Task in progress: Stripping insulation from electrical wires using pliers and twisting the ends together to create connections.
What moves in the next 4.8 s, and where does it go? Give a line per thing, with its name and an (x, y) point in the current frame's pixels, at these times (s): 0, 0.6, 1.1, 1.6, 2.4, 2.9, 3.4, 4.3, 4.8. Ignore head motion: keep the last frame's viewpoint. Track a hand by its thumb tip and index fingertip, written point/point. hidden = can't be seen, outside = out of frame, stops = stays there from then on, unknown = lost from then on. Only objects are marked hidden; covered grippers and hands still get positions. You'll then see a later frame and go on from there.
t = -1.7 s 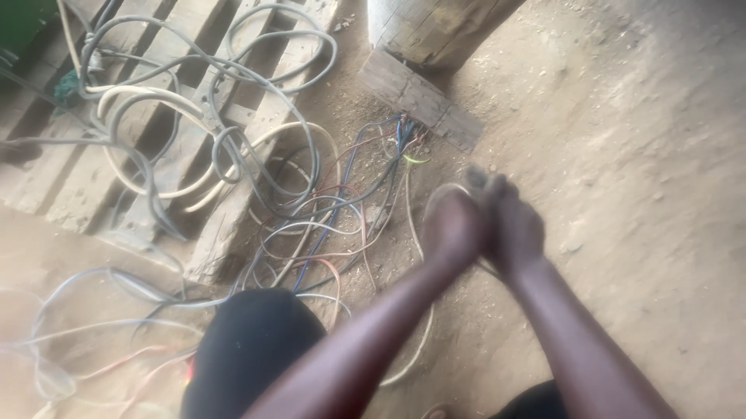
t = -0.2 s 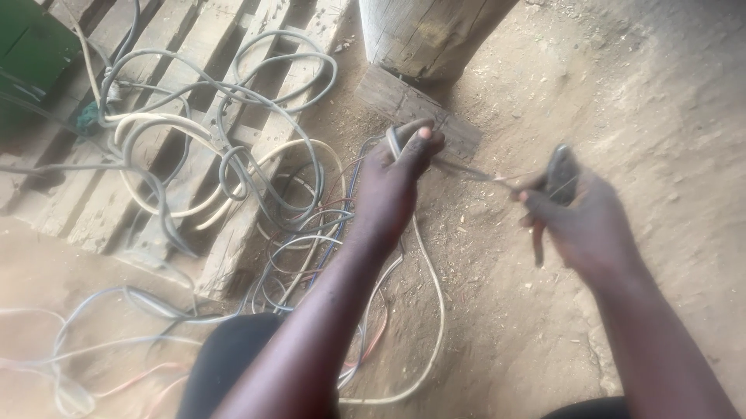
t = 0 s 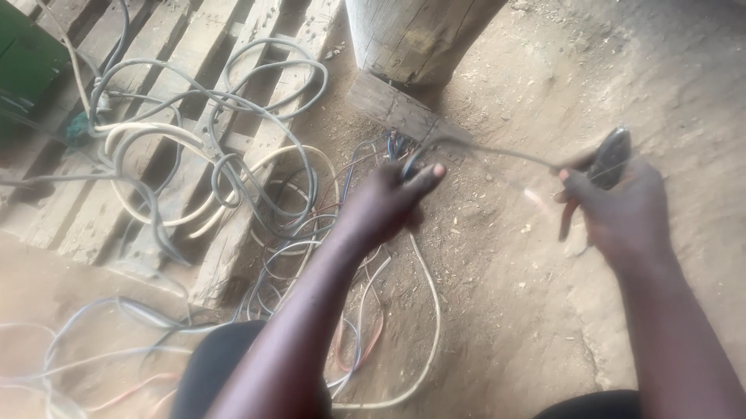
red-handled pliers: (594, 177) (608, 172) (532, 175) (466, 190) (457, 191) (449, 198) (453, 191) (494, 197) (513, 199)
grey two-core cable with stripped ends: (434, 145) (460, 208) (438, 194) (439, 202) (433, 201) (431, 206) (437, 229) (462, 306) (551, 246)
left hand: (439, 164)/(414, 182) (464, 189)/(458, 200) (433, 156)/(442, 173) (428, 159)/(437, 173) (429, 174)/(429, 178) (430, 186)/(433, 190) (436, 179)/(446, 202) (509, 236)/(501, 239) (565, 208)/(589, 251)
right hand: (560, 175)/(564, 169) (575, 167)/(581, 155) (521, 183)/(542, 218) (465, 205)/(456, 219) (446, 204)/(449, 226) (434, 210)/(448, 231) (447, 211)/(468, 205) (503, 224)/(506, 217) (523, 213)/(518, 200)

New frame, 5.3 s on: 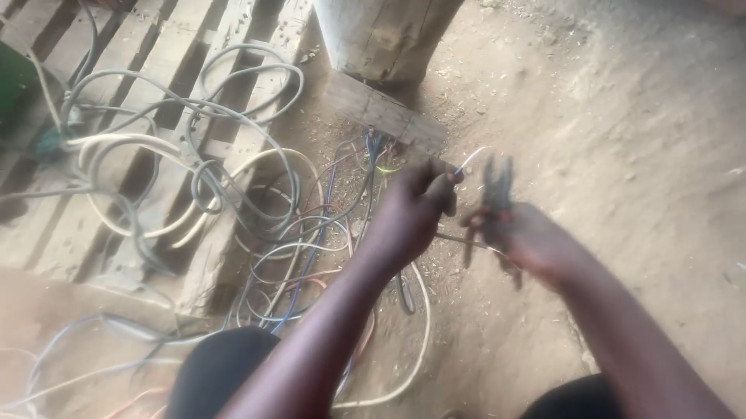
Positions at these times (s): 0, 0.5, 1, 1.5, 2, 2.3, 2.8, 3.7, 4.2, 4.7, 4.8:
red-handled pliers: (495, 212) (455, 201) (465, 194) (471, 210) (445, 245) stops
grey two-core cable with stripped ends: (445, 230) (435, 229) (434, 221) (432, 205) (440, 197) (421, 220) (410, 210) (443, 202) (460, 194) (453, 201) (452, 204)
left hand: (449, 177)/(461, 183) (436, 184)/(441, 192) (431, 178)/(441, 187) (426, 177)/(434, 176) (433, 199)/(430, 210) (435, 167)/(405, 197) (416, 154)/(395, 194) (446, 193)/(429, 210) (453, 196)/(454, 203) (450, 202)/(439, 209) (453, 202)/(437, 210)
right hand: (478, 225)/(471, 227) (445, 211)/(445, 224) (447, 196)/(446, 195) (462, 216)/(469, 215) (447, 203)/(463, 216) (427, 209)/(435, 241) (422, 228)/(438, 248) (449, 217)/(436, 225) (471, 191)/(471, 188) (461, 204)/(464, 209) (456, 207)/(456, 214)

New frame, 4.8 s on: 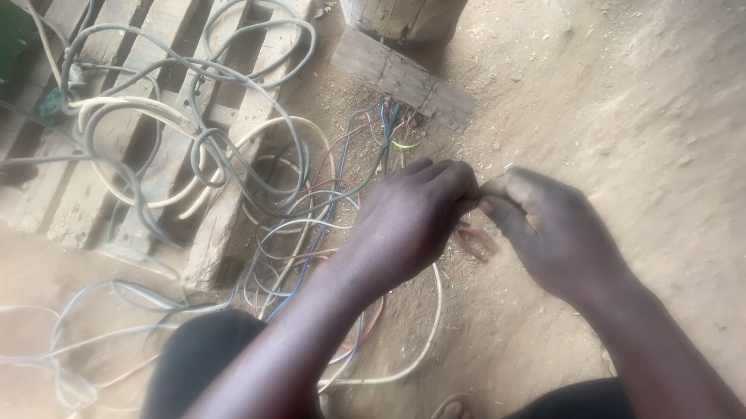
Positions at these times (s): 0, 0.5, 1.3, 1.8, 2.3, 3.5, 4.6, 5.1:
grey two-core cable with stripped ends: (478, 198) (470, 209) (462, 204) (434, 169) (375, 164) (457, 174) (484, 185) (487, 189)
left hand: (479, 199)/(460, 206) (493, 188)/(463, 192) (468, 176)/(454, 182) (415, 169)/(419, 178) (372, 121)/(369, 132) (443, 170)/(445, 179) (479, 187)/(478, 194) (487, 182)/(491, 193)
right hand: (482, 201)/(481, 208) (494, 189)/(499, 216) (500, 195)/(498, 226) (481, 187)/(471, 196) (448, 214)/(444, 213) (472, 188)/(459, 182) (490, 191)/(479, 201) (496, 198)/(489, 209)

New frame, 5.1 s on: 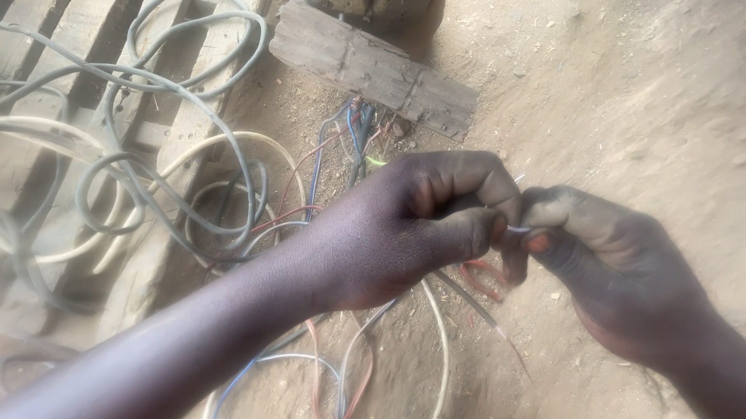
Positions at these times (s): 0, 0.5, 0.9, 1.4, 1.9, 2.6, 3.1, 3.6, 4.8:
red-handled pliers: (478, 275) (478, 275) (478, 275) (478, 275) (478, 275) (478, 275) (464, 264) (456, 271) (435, 257)
grey two-core cable with stripped ends: (511, 229) (483, 229) (487, 231) (471, 241) (459, 246) (426, 225) (396, 230) (397, 231) (396, 220)
left hand: (515, 224)/(523, 244) (472, 236)/(470, 240) (467, 225)/(465, 239) (458, 243)/(457, 238) (445, 238)/(450, 237) (421, 216)/(409, 221) (378, 227)/(382, 230) (380, 230)/(382, 236) (386, 211)/(390, 223)
right hand: (524, 241)/(512, 257) (486, 238)/(481, 222) (494, 244)/(479, 254) (470, 245)/(478, 279) (464, 248)/(475, 274) (479, 251)/(454, 266) (474, 289)/(481, 265) (466, 280)/(476, 259) (415, 269)/(432, 278)

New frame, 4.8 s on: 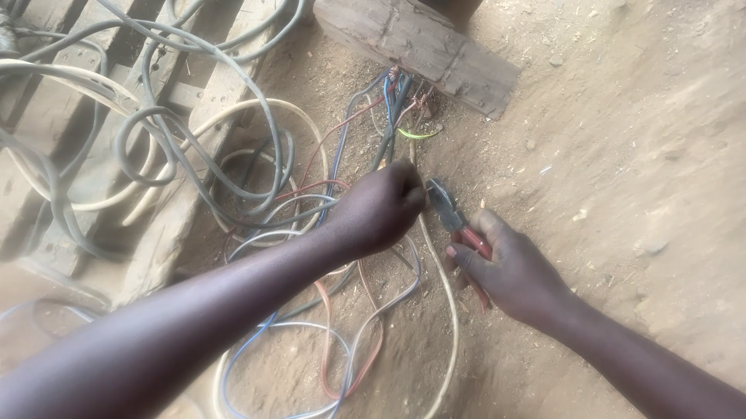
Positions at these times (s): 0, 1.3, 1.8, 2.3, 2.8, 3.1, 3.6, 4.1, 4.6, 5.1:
red-handled pliers: (460, 233) (481, 244) (465, 243) (468, 231) (467, 229) (462, 223) (485, 229) (471, 223) (455, 217) (456, 220)
grey two-core cable with stripped ends: (423, 193) (451, 207) (445, 208) (445, 204) (444, 206) (438, 198) (456, 224) (444, 227) (426, 220) (434, 217)
left hand: (415, 184)/(417, 197) (438, 206)/(441, 219) (437, 205)/(439, 216) (437, 198)/(441, 217) (455, 204)/(451, 233) (472, 190)/(464, 225) (462, 211)/(472, 255) (456, 232)/(460, 262) (432, 220)/(451, 237) (435, 220)/(455, 242)
right hand: (440, 242)/(455, 253) (458, 251)/(464, 268) (455, 248)/(448, 263) (453, 244)/(469, 243) (452, 235)/(476, 232) (445, 245)/(454, 234) (488, 229)/(501, 225) (484, 224)/(480, 216) (461, 227)/(478, 209) (461, 225)/(473, 205)

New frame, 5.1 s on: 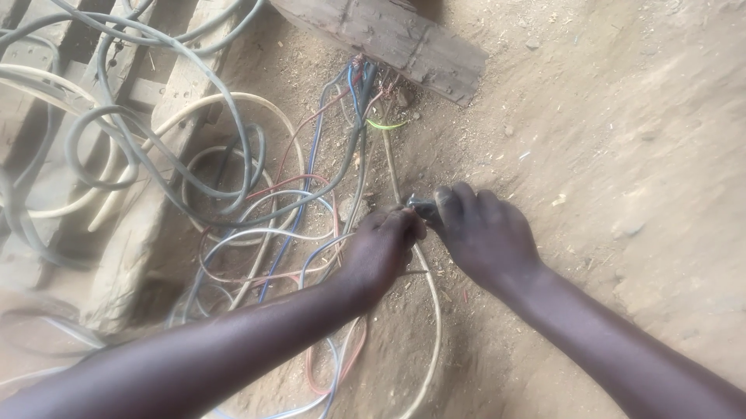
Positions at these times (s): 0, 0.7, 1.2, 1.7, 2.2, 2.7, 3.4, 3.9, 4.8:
red-handled pliers: (430, 212) (499, 224) (476, 222) stops
grey two-core cable with stripped ends: (408, 209) (412, 211) (369, 136) (383, 172) (400, 179) (372, 156) (362, 134) (377, 143) (387, 138)
left hand: (407, 213)/(428, 234) (407, 210)/(412, 245) (376, 113)/(380, 120) (378, 130)/(382, 154) (414, 155)/(409, 173) (373, 114)/(380, 119) (370, 87)/(370, 83) (375, 72)/(369, 78) (387, 84)/(386, 85)
right hand: (436, 217)/(448, 196) (489, 220)/(515, 222) (438, 181)/(438, 182) (442, 167)/(432, 137) (431, 171)/(434, 192) (434, 163)/(448, 195) (424, 194)/(422, 200) (426, 190)/(417, 196) (406, 92)/(400, 85)

